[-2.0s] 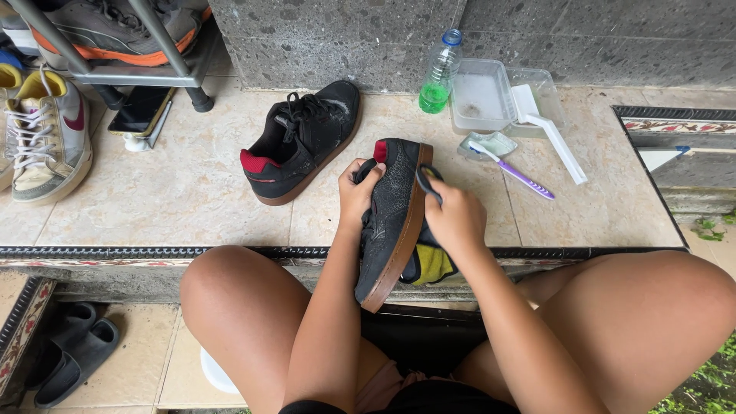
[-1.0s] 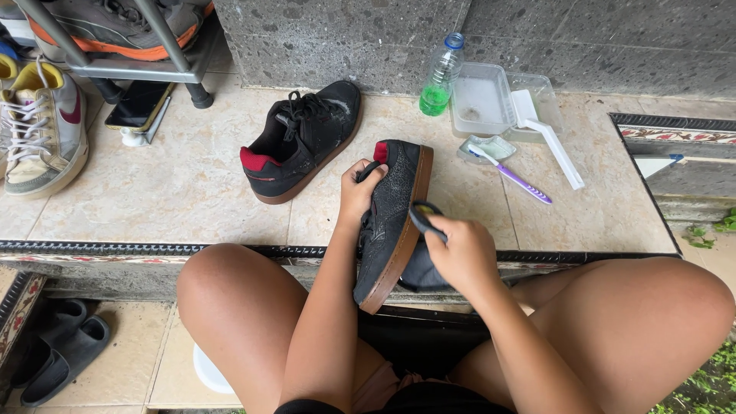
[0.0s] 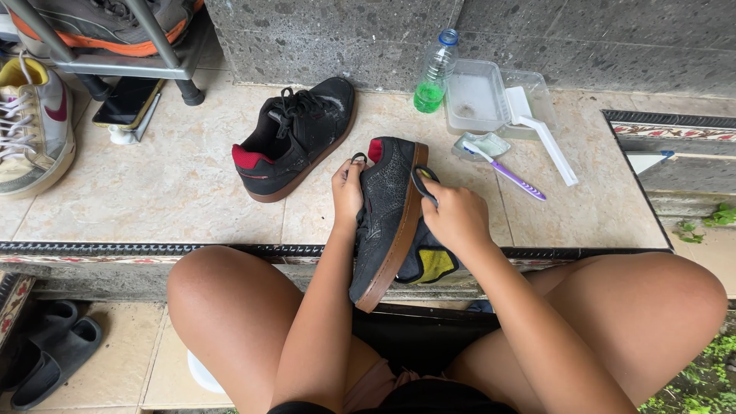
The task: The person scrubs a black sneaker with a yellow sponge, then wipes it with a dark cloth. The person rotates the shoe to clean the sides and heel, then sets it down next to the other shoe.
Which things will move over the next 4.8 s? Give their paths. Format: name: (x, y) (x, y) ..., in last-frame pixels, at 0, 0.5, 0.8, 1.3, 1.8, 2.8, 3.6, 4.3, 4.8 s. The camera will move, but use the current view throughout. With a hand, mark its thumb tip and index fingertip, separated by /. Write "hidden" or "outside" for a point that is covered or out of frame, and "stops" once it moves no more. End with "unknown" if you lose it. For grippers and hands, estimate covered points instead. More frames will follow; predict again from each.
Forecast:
dark gray and yellow cloth: (428, 248) (421, 257) (437, 240) (412, 269) (435, 237) (432, 243) stops
right hand: (430, 202)/(420, 181) (425, 216)/(415, 197) (441, 173)/(426, 154) (423, 254)/(389, 230) (440, 176)/(421, 153) (435, 186)/(415, 160) (431, 191)/(413, 162) (437, 189)/(418, 159) (434, 190)/(421, 160)

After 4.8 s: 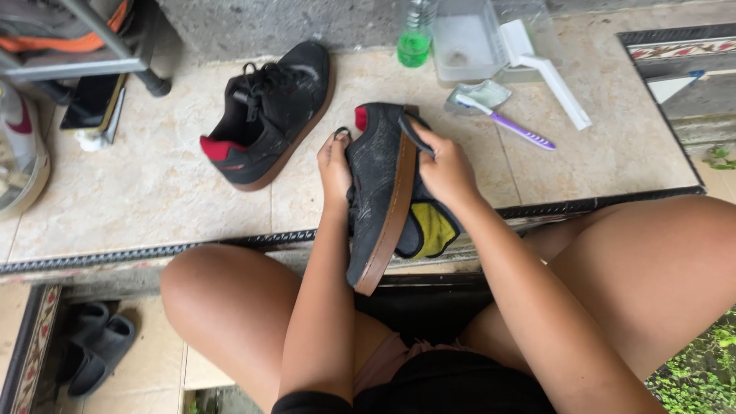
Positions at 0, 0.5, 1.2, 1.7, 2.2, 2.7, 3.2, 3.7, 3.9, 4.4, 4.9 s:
dark gray and yellow cloth: (428, 214) (425, 219) (436, 211) (421, 222) (425, 212) (427, 213) (409, 229) (432, 210) (416, 216) (430, 207) (441, 184)
right hand: (421, 157)/(404, 124) (423, 169)/(404, 135) (425, 135)/(410, 119) (422, 172)/(407, 154) (423, 148)/(409, 135) (422, 130)/(409, 116) (424, 196)/(406, 170) (423, 135)/(406, 112) (422, 173)/(402, 146) (427, 144)/(413, 113) (457, 122)/(471, 83)

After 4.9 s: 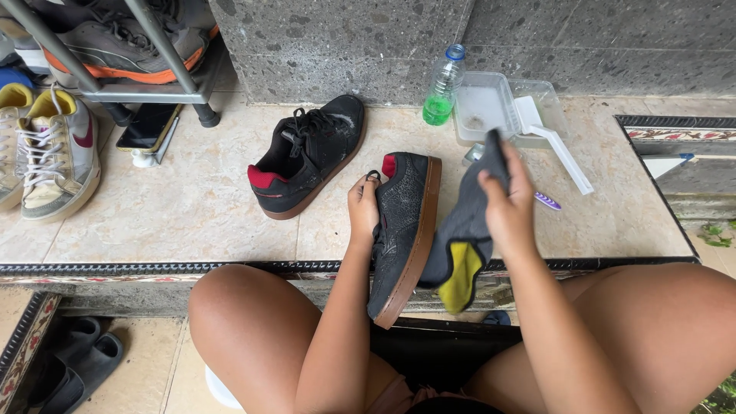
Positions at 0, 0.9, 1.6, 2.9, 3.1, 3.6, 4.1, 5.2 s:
black sneaker with gum sole: (405, 235) (404, 239) (401, 216) stops
dark gray and yellow cloth: (466, 228) (451, 209) (460, 206) (463, 198) stops
left hand: (374, 181)/(381, 190) (378, 183)/(384, 191) (354, 181)/(359, 188) stops
right hand: (484, 174)/(498, 143) (437, 180)/(435, 162) (457, 231)/(462, 231) (446, 268)/(444, 263) (447, 275)/(447, 264) (449, 269)/(448, 266) (450, 268)/(446, 263) (447, 250)/(439, 252)

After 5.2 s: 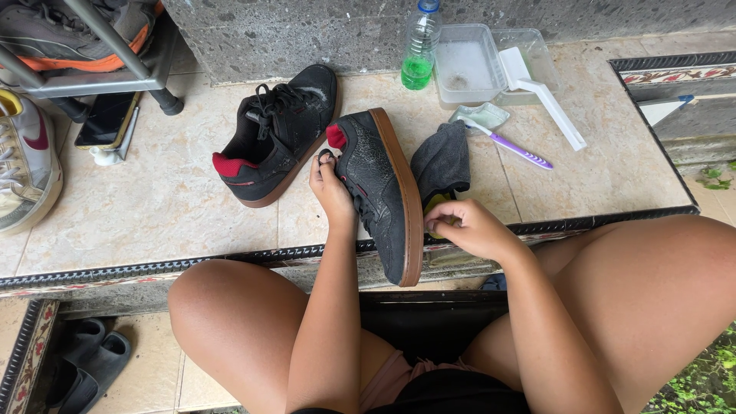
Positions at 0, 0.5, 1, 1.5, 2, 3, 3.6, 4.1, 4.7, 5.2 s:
black sneaker with gum sole: (382, 193) (357, 194) (356, 191) (361, 190) (364, 191) (374, 190) stops
dark gray and yellow cloth: (440, 169) (434, 170) (421, 198) (426, 194) (445, 171) (452, 164) (454, 168) (454, 176) (445, 169) (463, 168)
left hand: (331, 158)/(336, 164) (297, 159)/(310, 169) (286, 169)/(301, 174) (289, 164)/(307, 169) (288, 163)/(305, 168) (306, 157)/(321, 164) (306, 156)/(321, 162) (309, 155)/(323, 161) stops
right hand: (430, 224)/(421, 227) (410, 217)/(416, 221) (405, 249)/(393, 252) (428, 224)/(426, 199) (457, 206)/(484, 155) (448, 198)/(461, 170) (482, 189)/(484, 191) (471, 187)/(466, 195) (459, 195)/(458, 181) (442, 200)/(501, 166)

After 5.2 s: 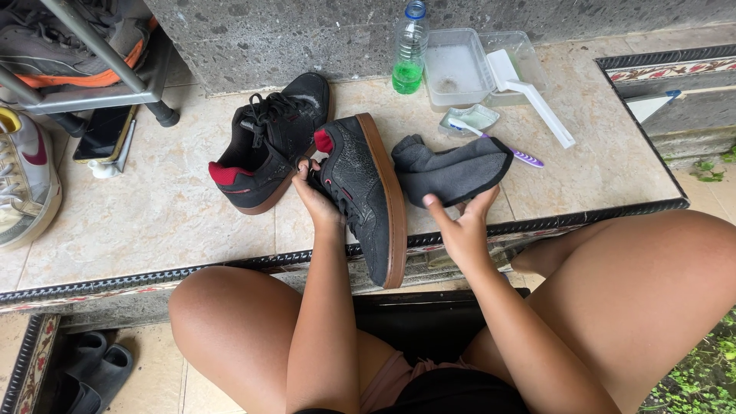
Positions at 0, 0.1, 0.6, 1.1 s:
dark gray and yellow cloth: (449, 170) (439, 175) (438, 176) (434, 180)
right hand: (429, 203)/(486, 167) (461, 190)/(477, 167) (419, 219)/(406, 220) (422, 204)/(400, 207)

